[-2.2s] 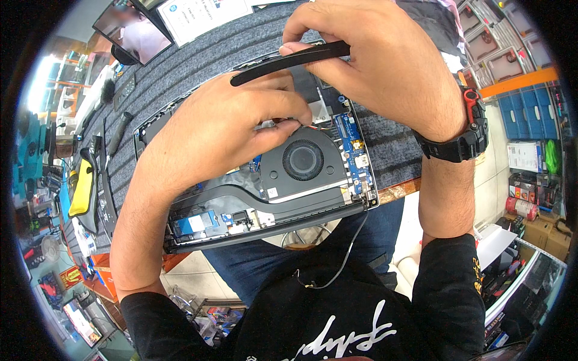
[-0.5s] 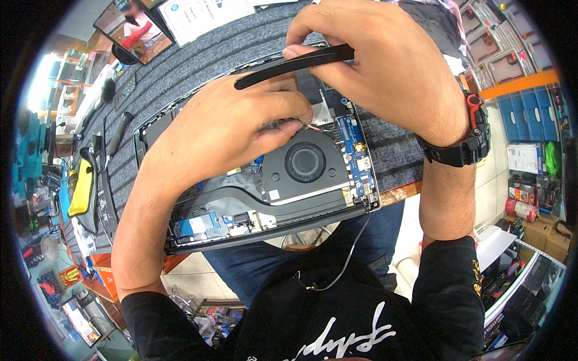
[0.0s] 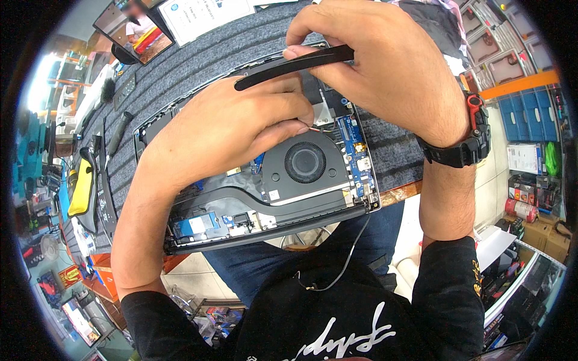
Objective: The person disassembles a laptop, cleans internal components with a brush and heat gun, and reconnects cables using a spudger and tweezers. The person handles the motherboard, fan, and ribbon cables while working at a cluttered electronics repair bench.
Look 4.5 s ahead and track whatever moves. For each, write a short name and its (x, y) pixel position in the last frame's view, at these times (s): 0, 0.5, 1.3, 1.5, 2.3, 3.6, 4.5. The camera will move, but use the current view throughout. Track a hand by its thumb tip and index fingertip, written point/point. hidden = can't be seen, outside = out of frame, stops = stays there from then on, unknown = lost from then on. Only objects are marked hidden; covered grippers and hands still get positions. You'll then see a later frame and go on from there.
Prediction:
black tweezers: (316, 58) (322, 60) (347, 54) (348, 51) outside (349, 32) (342, 49)
left hand: (292, 131)/(296, 120) (290, 124)/(299, 111) (285, 128)/(300, 120) (286, 130)/(304, 120) (283, 133)/(300, 122) (271, 133)/(297, 121) (277, 130)/(300, 120)
right hand: (320, 52)/(318, 41) (310, 58)/(300, 36) (326, 57)/(323, 41) (329, 54)/(326, 38) (328, 7)/outside (333, 75)/(316, 56) (325, 91)/(320, 78)

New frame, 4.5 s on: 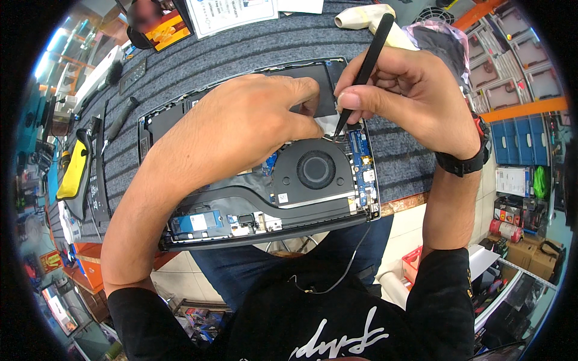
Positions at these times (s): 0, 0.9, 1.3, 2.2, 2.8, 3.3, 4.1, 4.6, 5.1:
black tweezers: (367, 69) (367, 71) (372, 68) (372, 66) (374, 68) (374, 68) (375, 68) (391, 43) (313, 150)
thin multicolored fan cable: (327, 138) (308, 138) (304, 138) (298, 140) (296, 141) (297, 141) (297, 140) (287, 145) (284, 154)
left hand: (292, 135)/(314, 129) (274, 149)/(285, 134) (267, 151)/(279, 138) (258, 163)/(272, 149) (249, 164)/(266, 150) (251, 162)/(262, 151) (258, 174)/(274, 161) (246, 166)/(258, 148) (228, 199)/(248, 177)

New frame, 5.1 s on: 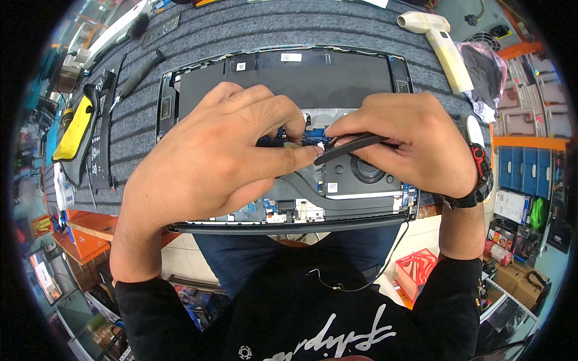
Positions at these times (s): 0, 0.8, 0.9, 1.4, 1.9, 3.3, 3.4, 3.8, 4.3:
black tweezers: (368, 141) (363, 147) (362, 146) (365, 146) (366, 170) (393, 163) (401, 158) (419, 139) (421, 137)
left hand: (266, 179)/(293, 158) (266, 176)/(309, 150) (265, 176)/(309, 149) (254, 161)/(304, 140) (271, 171)/(310, 144) (272, 175)/(312, 149) (283, 177)/(314, 153) (307, 219)/(314, 162) (305, 224)/(330, 157)
right hand: (354, 149)/(339, 128) (364, 149)/(342, 134) (363, 148)/(343, 134) (370, 149)/(346, 133) (371, 166)/(340, 147) (394, 156)/(374, 134) (400, 151)/(380, 134) (406, 136)/(387, 124) (407, 130)/(389, 123)

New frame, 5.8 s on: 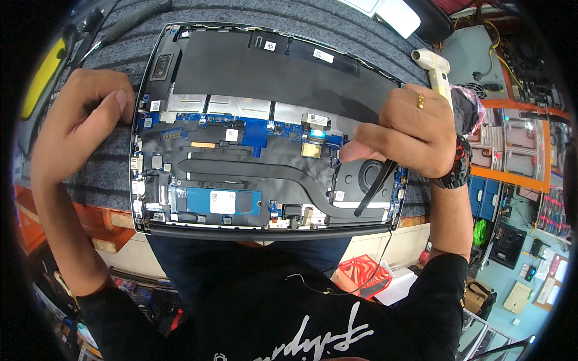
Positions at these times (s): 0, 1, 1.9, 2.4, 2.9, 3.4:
black tweezers: (384, 174) (386, 177) (381, 178) (387, 175) (381, 176) (380, 185)
left hand: (114, 102)/(116, 98) (110, 114)/(121, 102) (106, 130)/(120, 112) (104, 121)/(121, 106) stops
right hand: (357, 153)/(368, 134) (359, 156)/(369, 138) (356, 155)/(366, 140) (363, 154)/(363, 136) (365, 153)/(360, 138) (363, 156)/(362, 145)

